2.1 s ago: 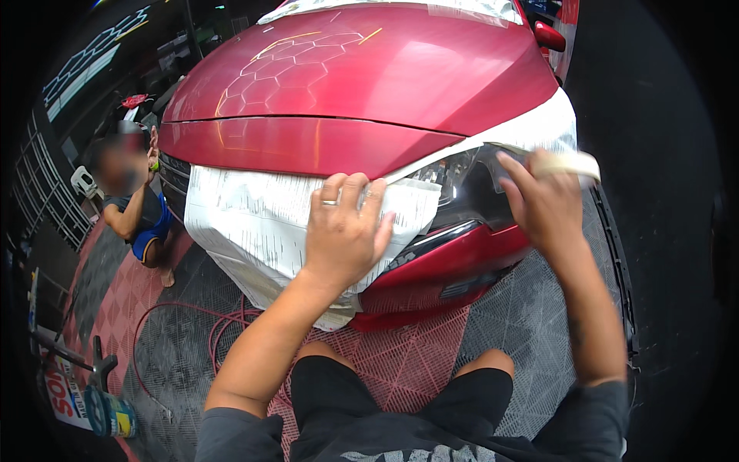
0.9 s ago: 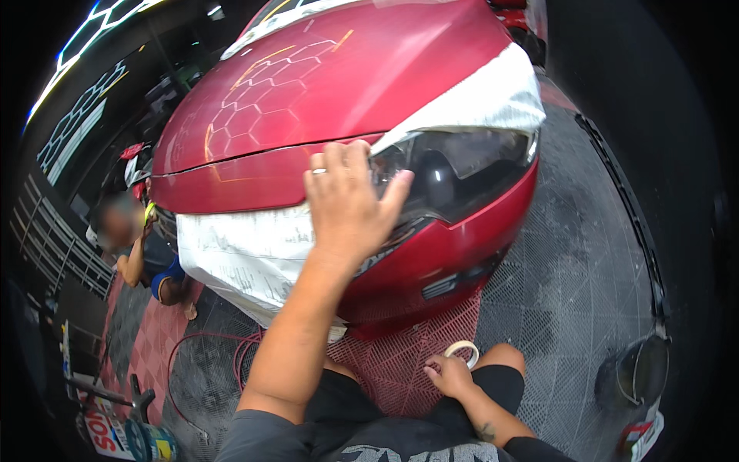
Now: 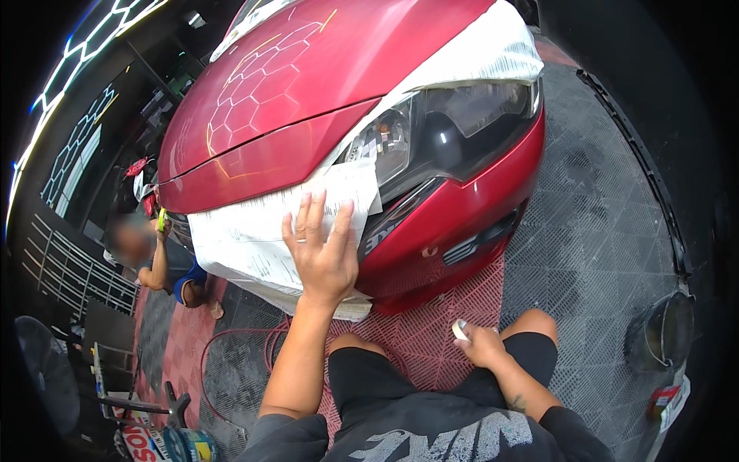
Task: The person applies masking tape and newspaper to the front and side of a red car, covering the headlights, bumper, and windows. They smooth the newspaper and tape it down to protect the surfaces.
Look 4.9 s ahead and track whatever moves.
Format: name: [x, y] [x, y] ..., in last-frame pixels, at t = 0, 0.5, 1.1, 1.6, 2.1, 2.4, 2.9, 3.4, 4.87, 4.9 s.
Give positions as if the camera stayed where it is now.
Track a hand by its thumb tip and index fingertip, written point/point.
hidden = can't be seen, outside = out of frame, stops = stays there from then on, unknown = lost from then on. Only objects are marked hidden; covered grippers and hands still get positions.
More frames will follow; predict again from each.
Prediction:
roll of cream masking tape: [461, 331] [459, 334] [457, 335] [455, 334] [486, 288] [501, 276] [480, 283] [464, 302] [507, 234] [567, 186]
short strip of masking tape: hidden hidden hidden hidden hidden hidden hidden hidden [432, 276] [399, 241]
left hand: [350, 229]/[348, 201] [361, 229]/[363, 203] [297, 272]/[281, 254] [276, 285]/[258, 272] [370, 303]/[359, 305] [370, 288]/[363, 291] [469, 312]/[465, 272] [456, 332]/[446, 305] [412, 273]/[405, 275] [403, 261]/[396, 265]
right hand: [456, 342]/[465, 335] [456, 345]/[462, 337] [456, 344]/[462, 336] [453, 342]/[456, 331] [491, 299]/[487, 288] [494, 296]/[494, 285] [470, 318]/[472, 305] [457, 335]/[456, 323] [508, 230]/[507, 208] [533, 206]/[538, 180]

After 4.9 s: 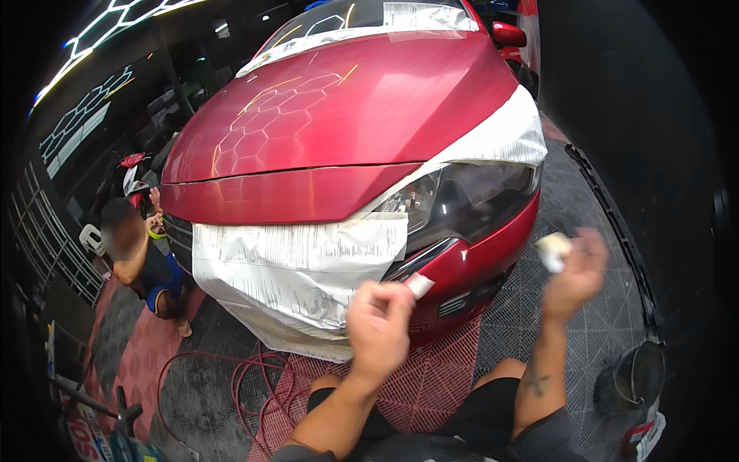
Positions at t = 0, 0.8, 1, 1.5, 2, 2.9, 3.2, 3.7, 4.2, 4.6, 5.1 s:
roll of cream masking tape: [555, 251] [504, 181] [494, 165] [473, 123] [461, 123] [442, 121] [438, 120] [433, 114] [459, 105] [444, 116] [427, 113]
short strip of masking tape: [418, 285] [417, 214] [411, 196] [418, 168] [415, 174] stops
left hand: [419, 303]/[412, 305] [405, 222]/[391, 215] [407, 209]/[396, 197] [408, 182]/[407, 175] [404, 189]/[403, 186] [401, 185]/[399, 181] [397, 185]/[396, 182] [396, 184]/[394, 183] [397, 183]/[396, 187] [395, 188]/[396, 190] [392, 195]/[391, 196]
right hand: [528, 265]/[534, 245] [438, 213]/[435, 207] [437, 193]/[438, 192] [437, 159]/[437, 158] [436, 167]/[437, 164] [436, 167]/[442, 160] [435, 168]/[439, 163] [426, 165]/[428, 163] [440, 170]/[437, 157] [435, 165]/[435, 163] [430, 165]/[433, 166]

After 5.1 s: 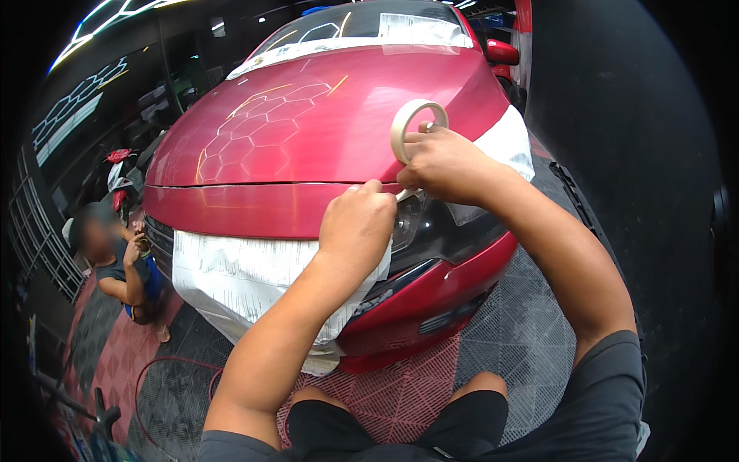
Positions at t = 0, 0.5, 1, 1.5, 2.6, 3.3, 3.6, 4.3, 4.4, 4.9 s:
roll of cream masking tape: [419, 131] [443, 130] [434, 139] [428, 137] [488, 441] [490, 438] [488, 439] [490, 433] [489, 433] [487, 426]
small metal cutter blade: hidden hidden hidden hidden [448, 448] [460, 441] [458, 441] [461, 438] [460, 439] [459, 429]
left hand: [379, 213]/[378, 214] [382, 210]/[383, 211] [381, 207]/[385, 207] [383, 207]/[385, 205] [421, 249]/[405, 207] [417, 243]/[407, 203] [407, 240]/[394, 210] [422, 254]/[412, 204] [432, 259]/[423, 207] [437, 270]/[438, 213]
right hand: [419, 184]/[422, 185] [422, 187]/[423, 183] [420, 188]/[419, 187] [424, 186]/[416, 187] [458, 460]/[460, 455] [460, 449]/[465, 446] [459, 447]/[462, 447] [460, 443]/[465, 443] [459, 444]/[464, 444] [457, 437]/[463, 437]

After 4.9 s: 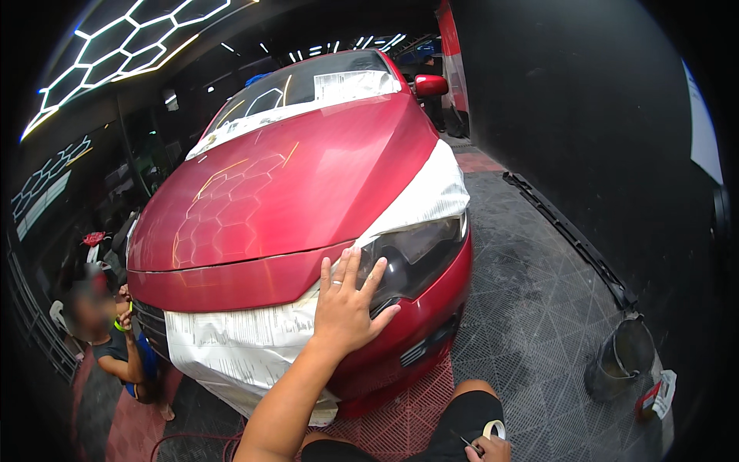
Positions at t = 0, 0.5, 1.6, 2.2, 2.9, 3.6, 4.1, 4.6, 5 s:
small metal cutter blade: [468, 442] [468, 445] hidden hidden hidden hidden [406, 423] hidden hidden
left hand: [396, 307]/[383, 260] [389, 301]/[379, 258] [411, 330]/[393, 289] [429, 408]/[424, 401] [370, 445]/[362, 427] outside outside outside outside
right hand: [468, 449]/[474, 449] [470, 452]/[474, 452] [474, 455]/[479, 452] [445, 432]/[454, 430] [510, 386]/[521, 380] [456, 431]/[472, 418] [433, 450]/[447, 435] [468, 443]/[480, 425] [452, 458]/[467, 440]

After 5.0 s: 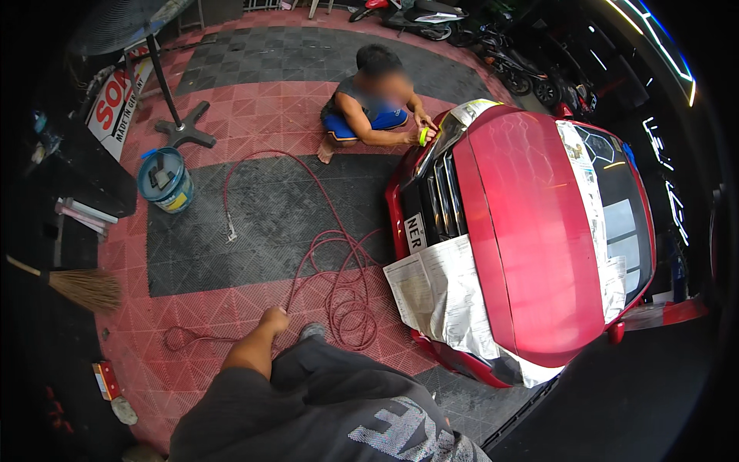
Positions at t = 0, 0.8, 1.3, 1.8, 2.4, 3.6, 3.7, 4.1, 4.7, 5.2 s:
roll of cream masking tape: hidden hidden hidden hidden hidden [573, 380] [594, 353] [618, 294] [544, 381] hidden
small metal cutter blade: hidden [431, 406] [395, 443] outside hidden [572, 366] [591, 338] hidden hidden hidden
left hand: [289, 317]/[285, 316] [277, 316]/[276, 316] [305, 295]/[304, 295] [282, 360]/[278, 357] [326, 395]/[322, 384] [430, 341]/[424, 336] [407, 360]/[401, 358] [418, 421]/[412, 422] [428, 424]/[415, 418] outside
right hand: [429, 408]/[435, 409] [421, 417]/[424, 420] [381, 447]/[384, 453] [380, 461]/outside outside [566, 374]/[571, 370] [586, 347]/[591, 345] [608, 288]/[613, 284] [537, 396]/[537, 391] [487, 405]/[485, 404]

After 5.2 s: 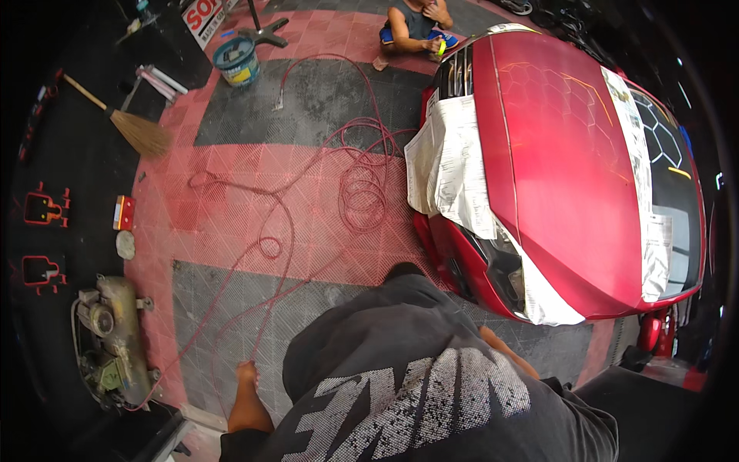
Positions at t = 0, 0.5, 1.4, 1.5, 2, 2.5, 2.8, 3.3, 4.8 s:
roll of cream masking tape: hidden hidden [473, 179] [466, 177] [464, 193] [458, 182] [458, 179] [457, 179] [391, 64]
left hand: [252, 359]/[253, 360] [253, 316]/[253, 315] [203, 120]/[205, 123] [209, 74]/[211, 78] [258, 74]/[258, 77] [283, 55]/[284, 57] [293, 52]/[293, 53] [283, 58]/[284, 60] [399, 59]/[401, 63]
right hand: [470, 335]/[469, 335] [408, 243]/[411, 244] [490, 185]/[486, 178] [485, 183]/[481, 178] [483, 205]/[481, 202] [475, 192]/[475, 189] [476, 189]/[477, 185] [475, 188]/[476, 184] [439, 105]/[436, 106]

